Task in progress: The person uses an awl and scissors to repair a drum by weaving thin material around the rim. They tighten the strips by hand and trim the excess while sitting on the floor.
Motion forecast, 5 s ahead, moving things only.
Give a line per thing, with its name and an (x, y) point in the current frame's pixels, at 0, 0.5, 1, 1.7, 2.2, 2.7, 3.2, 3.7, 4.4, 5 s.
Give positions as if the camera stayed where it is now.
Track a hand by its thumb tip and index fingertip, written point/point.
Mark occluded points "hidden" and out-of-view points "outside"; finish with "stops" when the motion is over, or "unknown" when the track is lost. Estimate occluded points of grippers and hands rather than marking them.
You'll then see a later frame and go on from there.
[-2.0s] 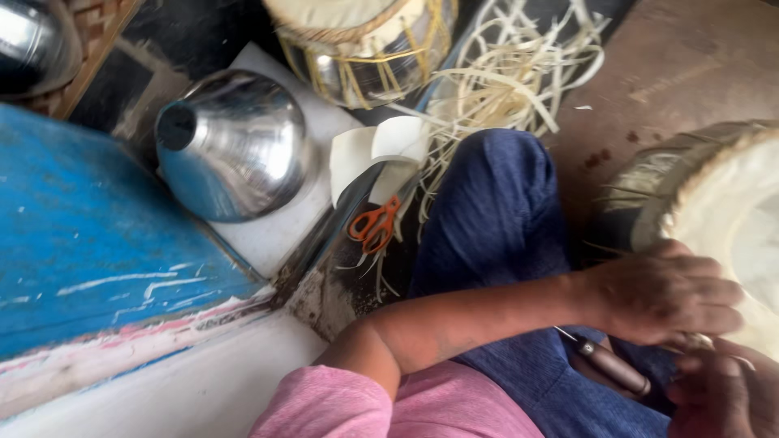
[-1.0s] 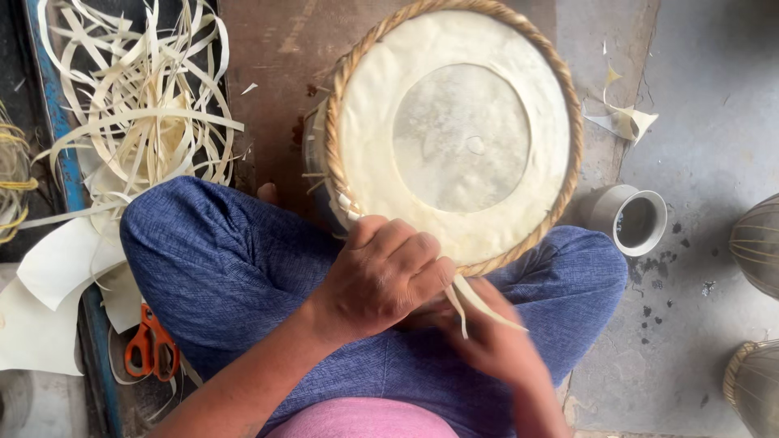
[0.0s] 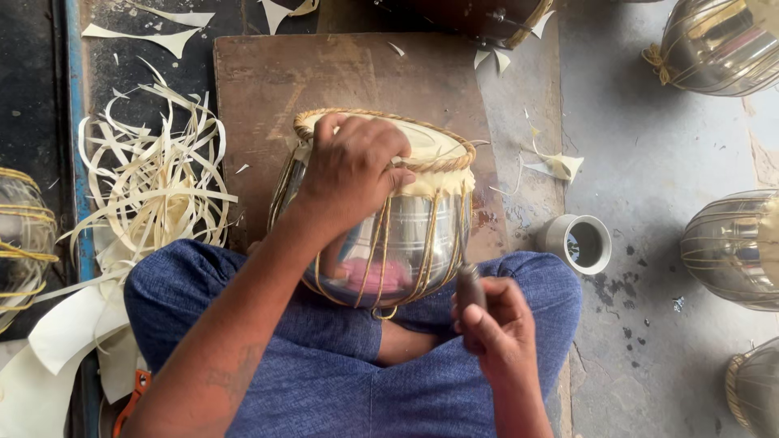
steel drum with cream hide head and braided rim: (380, 207) (369, 194) (365, 179) (356, 179) (352, 178) (347, 179) (349, 175) (379, 189) (389, 213) (375, 179)
awl with dark wooden handle: (470, 290) (452, 247) (456, 231) (429, 219) (432, 221) (424, 211) (416, 179) (418, 197) (412, 217) (412, 217)
left hand: (410, 176)/(402, 152) (421, 188)/(392, 148) (440, 188)/(395, 152) (434, 171)/(390, 141) (430, 172)/(382, 141) (430, 167)/(378, 143) (422, 151)/(392, 157) (422, 165)/(397, 169) (412, 174)/(401, 179) (394, 161)/(393, 156)
right hand: (469, 311)/(474, 289) (447, 278)/(468, 242) (458, 273)/(471, 228) (431, 247)/(446, 216) (445, 246)/(444, 217) (428, 240)/(441, 207) (408, 214)/(432, 170) (410, 251)/(430, 198) (407, 371)/(392, 313) (561, 262)/(553, 245)

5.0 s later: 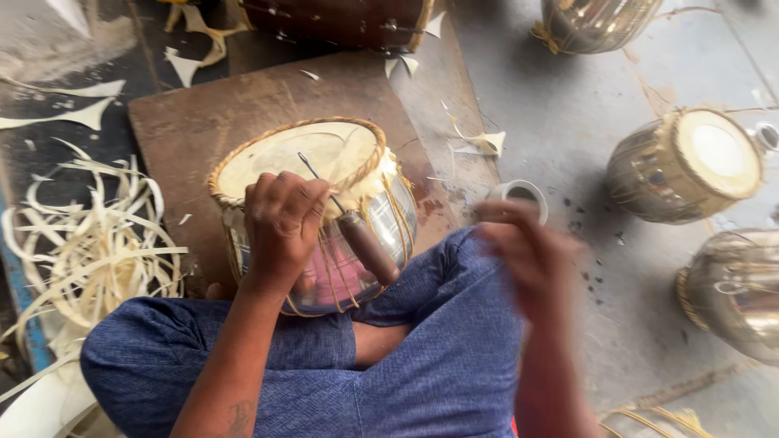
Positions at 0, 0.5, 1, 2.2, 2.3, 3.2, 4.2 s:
steel drum with cream hide head and braided rim: (314, 213) (323, 209) (328, 211) (348, 216) (348, 218) (344, 216) (332, 221)
awl with dark wooden handle: (354, 227) (354, 227) (358, 223) (377, 258) (384, 268) (370, 282) (370, 282)
left hand: (328, 192)/(325, 189) (328, 187)/(342, 179) (339, 194)/(338, 179) (363, 214)/(364, 198) (362, 214)/(363, 199) (369, 226)/(359, 213) (350, 205)/(335, 203)
right hand: (501, 246)/(492, 232) (351, 200)/(355, 208) (356, 256)/(366, 206) (392, 307)/(379, 250) (393, 311)/(380, 254) (369, 224)/(371, 229) (365, 235)/(372, 212)

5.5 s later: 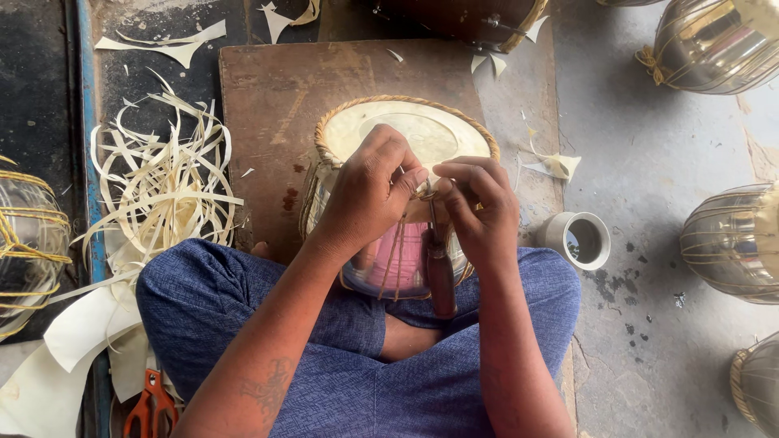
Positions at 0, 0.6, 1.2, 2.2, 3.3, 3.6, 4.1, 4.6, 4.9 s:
steel drum with cream hide head and braided rim: (399, 197) (398, 197) (396, 196) (408, 199) (421, 203) (414, 199) (406, 190) (413, 191) (413, 187)
awl with dark wooden handle: (437, 255) (437, 255) (437, 255) (445, 253) (406, 344) (402, 337) stops
left hand: (424, 170)/(409, 168) (434, 180)/(412, 173) (412, 184)/(415, 170) (424, 197)/(422, 168) (421, 193)/(423, 172) (427, 198)/(427, 184) (425, 190)/(431, 185) (423, 186)/(429, 165) (446, 162)/(434, 148)
right hand: (442, 183)/(441, 172) (431, 186)/(439, 183) (448, 178)/(451, 169) (442, 292)/(437, 242) (422, 339)/(421, 330) (432, 212)/(452, 207) (430, 225)/(444, 227) (431, 201)/(445, 203) (407, 343)/(414, 319)

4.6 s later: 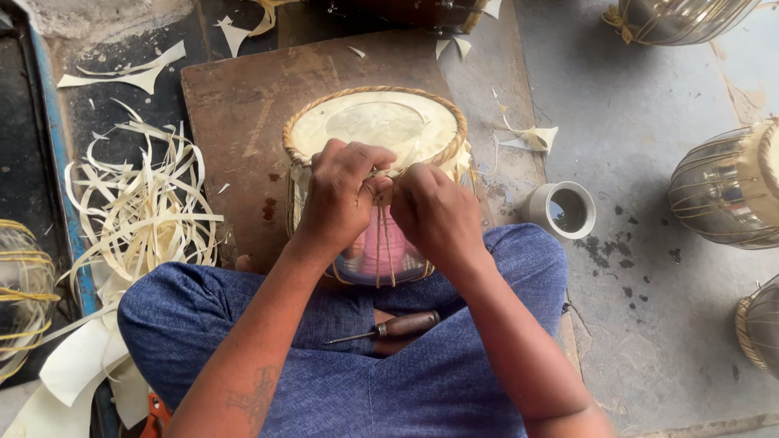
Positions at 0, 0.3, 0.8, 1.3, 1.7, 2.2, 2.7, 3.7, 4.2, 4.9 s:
steel drum with cream hide head and braided rim: (377, 185) (378, 182) (399, 173) (365, 171) (355, 164) (357, 160) (359, 166) (356, 176) (356, 180) (354, 183)
awl with dark wooden handle: (389, 328) (387, 331) (382, 326) (513, 233) (431, 151) (382, 141) (391, 174) (490, 260) (513, 272) (360, 174)
left hand: (387, 179)/(389, 158) (407, 153)/(394, 140) (424, 207)/(416, 209) (407, 218)/(402, 213) (394, 232)/(395, 227) (396, 235)/(396, 229) (399, 248)/(400, 242) (402, 249)/(402, 243) (405, 246)/(404, 242) (405, 257)/(404, 252)
right hand: (397, 194)/(411, 194) (395, 336)/(400, 312) (400, 346)/(402, 314) (543, 233)/(524, 196) (438, 113)/(442, 81) (387, 109)/(394, 80) (408, 169)/(425, 144) (525, 300)/(484, 254) (546, 334)/(511, 276) (362, 180)/(382, 131)

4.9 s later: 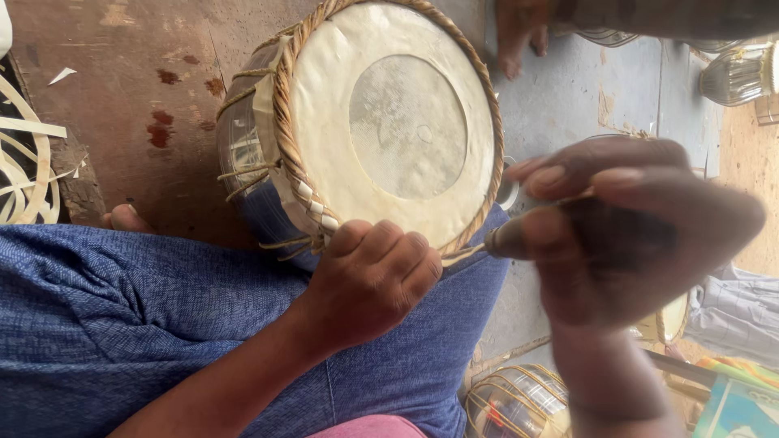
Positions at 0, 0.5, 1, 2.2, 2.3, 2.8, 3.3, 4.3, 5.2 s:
steel drum with cream hide head and braided rim: (363, 134) (356, 131) (357, 133) (357, 130) (356, 131) (350, 133) (345, 134) (342, 129) (352, 125)
awl with dark wooden handle: (542, 235) (531, 201) (553, 202) (533, 297) (530, 293) (529, 282) (525, 299) (526, 288) (520, 280)
left hand: (426, 268)/(425, 261) (418, 273)/(416, 267) (412, 270)/(413, 265) (406, 264)/(412, 251) (407, 264)/(412, 251) (406, 265)/(411, 253) (408, 267)/(411, 256) (407, 263)/(412, 249) (408, 258)/(414, 246)
right hand: (508, 224)/(602, 175) (624, 172)/(625, 135) (529, 191)/(577, 170) (564, 348)/(522, 293) (561, 352)/(520, 292) (561, 326)/(513, 283) (535, 333)/(531, 298) (550, 345)/(504, 280) (538, 326)/(498, 281)

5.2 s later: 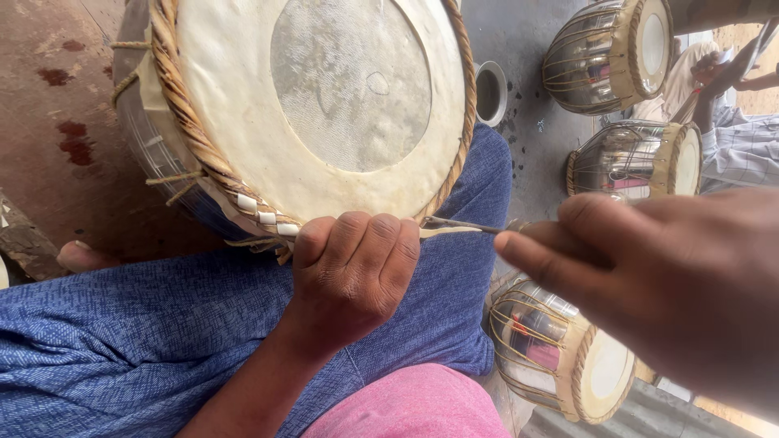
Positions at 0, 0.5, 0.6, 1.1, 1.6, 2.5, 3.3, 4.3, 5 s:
steel drum with cream hide head and braided rim: (298, 103) (299, 99) (298, 95) (333, 83) (322, 49) (299, 6) (326, 2) (331, 19) (323, 18)
awl with dark wooden handle: (529, 235) (529, 236) (528, 237) (541, 222) (499, 168) (412, 110) (391, 105) (410, 90) (408, 90)
left hand: (402, 238)/(406, 224) (404, 231)/(406, 218) (402, 223)/(406, 213) (400, 129)/(384, 132) (370, 63)/(360, 0) (393, 26)/outside (382, 17)/outside (373, 23)/outside (371, 27)/outside
right hand: (557, 281)/(505, 241) (554, 284)/(517, 229) (556, 290)/(518, 233) (564, 266)/(557, 205) (495, 216)/(524, 152) (410, 158)/(431, 90) (412, 149)/(404, 94) (412, 141)/(426, 71) (419, 142)/(418, 72)

